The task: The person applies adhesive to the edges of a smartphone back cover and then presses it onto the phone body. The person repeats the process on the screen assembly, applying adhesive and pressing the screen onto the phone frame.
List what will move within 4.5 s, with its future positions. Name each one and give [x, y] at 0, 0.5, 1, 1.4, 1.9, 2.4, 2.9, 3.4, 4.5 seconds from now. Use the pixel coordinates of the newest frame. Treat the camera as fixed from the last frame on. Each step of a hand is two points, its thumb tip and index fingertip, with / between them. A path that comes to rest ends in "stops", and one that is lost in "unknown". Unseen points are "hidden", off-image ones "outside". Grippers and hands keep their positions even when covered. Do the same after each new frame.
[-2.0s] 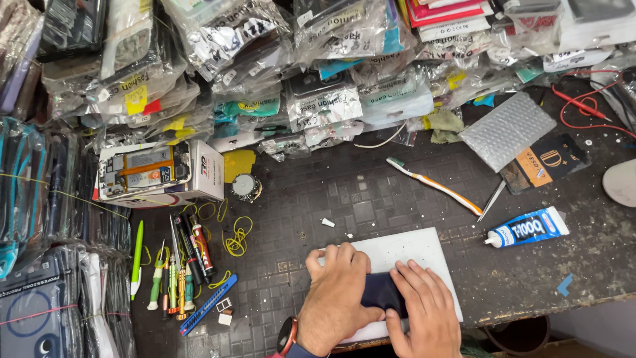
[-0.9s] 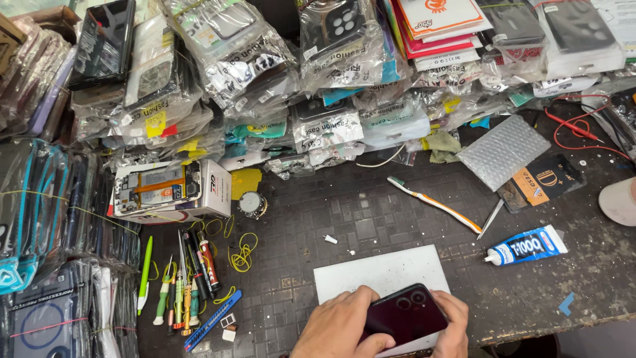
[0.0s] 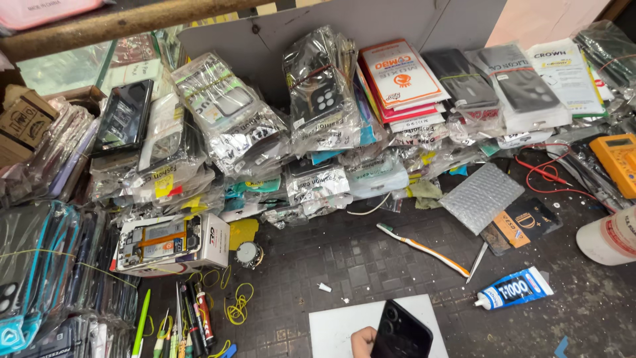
dark smartphone body: [401, 336] [413, 351] outside outside outside [392, 354] [394, 350] [396, 354] outside
green-backed phone screen panel: hidden hidden hidden outside outside [393, 355] [394, 351] [396, 355] outside
left hand: [384, 330]/[380, 323] [380, 331]/[378, 317] [370, 355]/[375, 335] outside/[359, 334] outside/[365, 335] outside/[364, 328] outside/[364, 328] outside/[368, 333] outside/[368, 343]
right hand: [399, 347]/[404, 335] [404, 344]/[410, 330] outside/[447, 349] outside/[442, 338] outside/[442, 337] outside/[440, 327] outside/[439, 316] outside/[418, 317] outside/[417, 326]

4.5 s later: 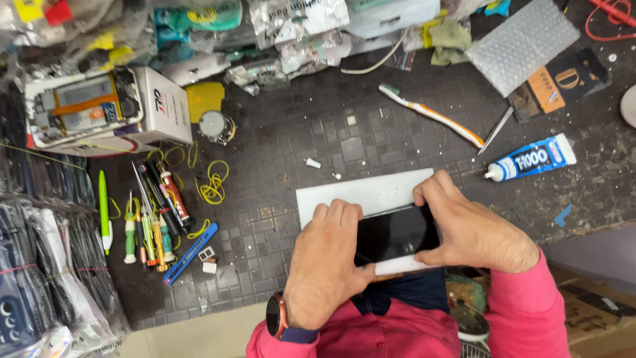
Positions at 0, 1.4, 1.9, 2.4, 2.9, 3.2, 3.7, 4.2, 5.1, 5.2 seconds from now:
dark smartphone body: [392, 235] [383, 230] [392, 251] [388, 236] [389, 246] [380, 234] stops
green-backed phone screen panel: [392, 234] [379, 232] [387, 252] [382, 236] [379, 222] [377, 220] [375, 207] [373, 200] [372, 207] [370, 208]
blue and white glue tube: [532, 158] [532, 158] [532, 158] [532, 158] [532, 158] [532, 158] [526, 162] [533, 164] [566, 179] [573, 213]
left hand: [372, 264]/[357, 218] [403, 342]/[390, 312] [370, 284]/[366, 233] [367, 268]/[356, 214] [351, 245]/[342, 221] [344, 237]/[339, 220] [332, 223]/[330, 208] [331, 219]/[329, 205] [322, 218]/[331, 209] [320, 217]/[330, 208]
right hand: [414, 259]/[415, 197] [417, 259]/[418, 203] [421, 276]/[428, 227] [418, 257]/[429, 207] [456, 220]/[458, 200] [520, 201]/[526, 195] [500, 198]/[517, 194] [502, 203]/[518, 189] [570, 209]/[550, 223] [578, 215]/[552, 222]

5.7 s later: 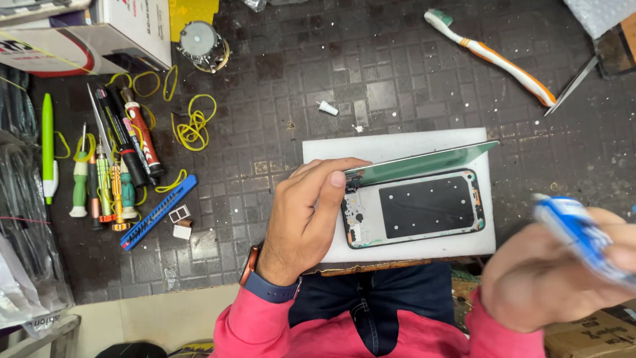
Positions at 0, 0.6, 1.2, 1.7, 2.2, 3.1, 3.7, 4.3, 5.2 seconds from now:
blue and white glue tube: [581, 234] [432, 229] [421, 218] [407, 212] [404, 210] [399, 218] [396, 225] [392, 233] [390, 243]
right hand: [604, 267]/[583, 240] [423, 235]/[457, 252] [433, 209]/[417, 200] [420, 207]/[415, 195] [417, 204]/[414, 195] [417, 211]/[412, 201] [416, 219]/[412, 216] [414, 227]/[410, 223] [413, 238]/[411, 232]

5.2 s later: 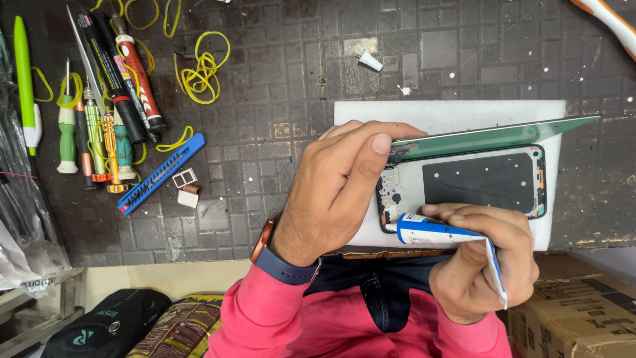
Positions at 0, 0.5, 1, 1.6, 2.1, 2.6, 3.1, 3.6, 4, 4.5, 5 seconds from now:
blue and white glue tube: [449, 235] [451, 239] [476, 247] [474, 241] [487, 242] [502, 243] [519, 241] [537, 242] [554, 241] [573, 243] [585, 241]
right hand: [475, 228]/[465, 218] [478, 235]/[469, 221] [506, 247]/[487, 229] [507, 240]/[486, 230] [520, 240]/[501, 234] [537, 239]/[514, 236] [563, 239]/[533, 232] [579, 240]/[547, 231] [591, 243]/[557, 233] [615, 247]/[573, 236] [628, 256]/[584, 243]

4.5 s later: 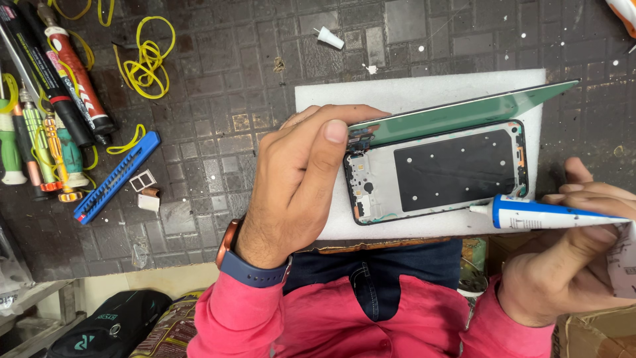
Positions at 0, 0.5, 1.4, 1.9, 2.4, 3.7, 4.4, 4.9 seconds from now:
blue and white glue tube: [556, 216] [571, 212] [598, 210] [608, 209] [607, 203] [579, 209] [435, 230] [440, 225]
left hand: [338, 117]/[371, 123] [333, 122]/[371, 118] [337, 117]/[370, 120] [338, 117]/[370, 122] [339, 123]/[375, 118] [341, 125]/[371, 119] [339, 135]/[373, 129] [344, 129]/[374, 126]
right hand: [600, 218]/[558, 208] [616, 226]/[571, 214] outside/[600, 209] outside outside [612, 245]/[599, 214] [437, 234]/[446, 229] [450, 214]/[453, 223]

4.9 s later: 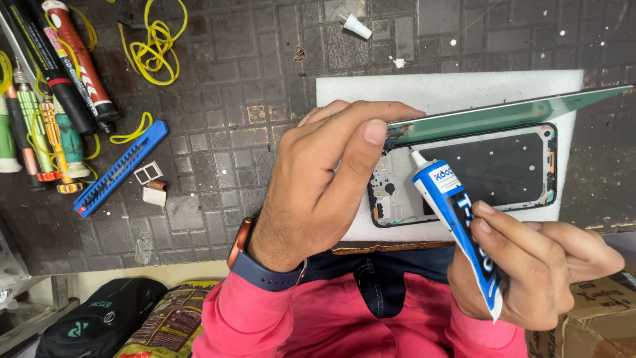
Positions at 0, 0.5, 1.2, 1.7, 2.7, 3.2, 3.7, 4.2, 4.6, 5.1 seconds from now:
blue and white glue tube: [460, 227] [467, 226] [498, 215] [513, 211] [541, 201] hidden hidden hidden hidden hidden
right hand: [471, 216]/[474, 226] [480, 212]/[485, 226] [511, 211]/[526, 217] [522, 208]/[546, 216] [548, 210]/[566, 217] unknown

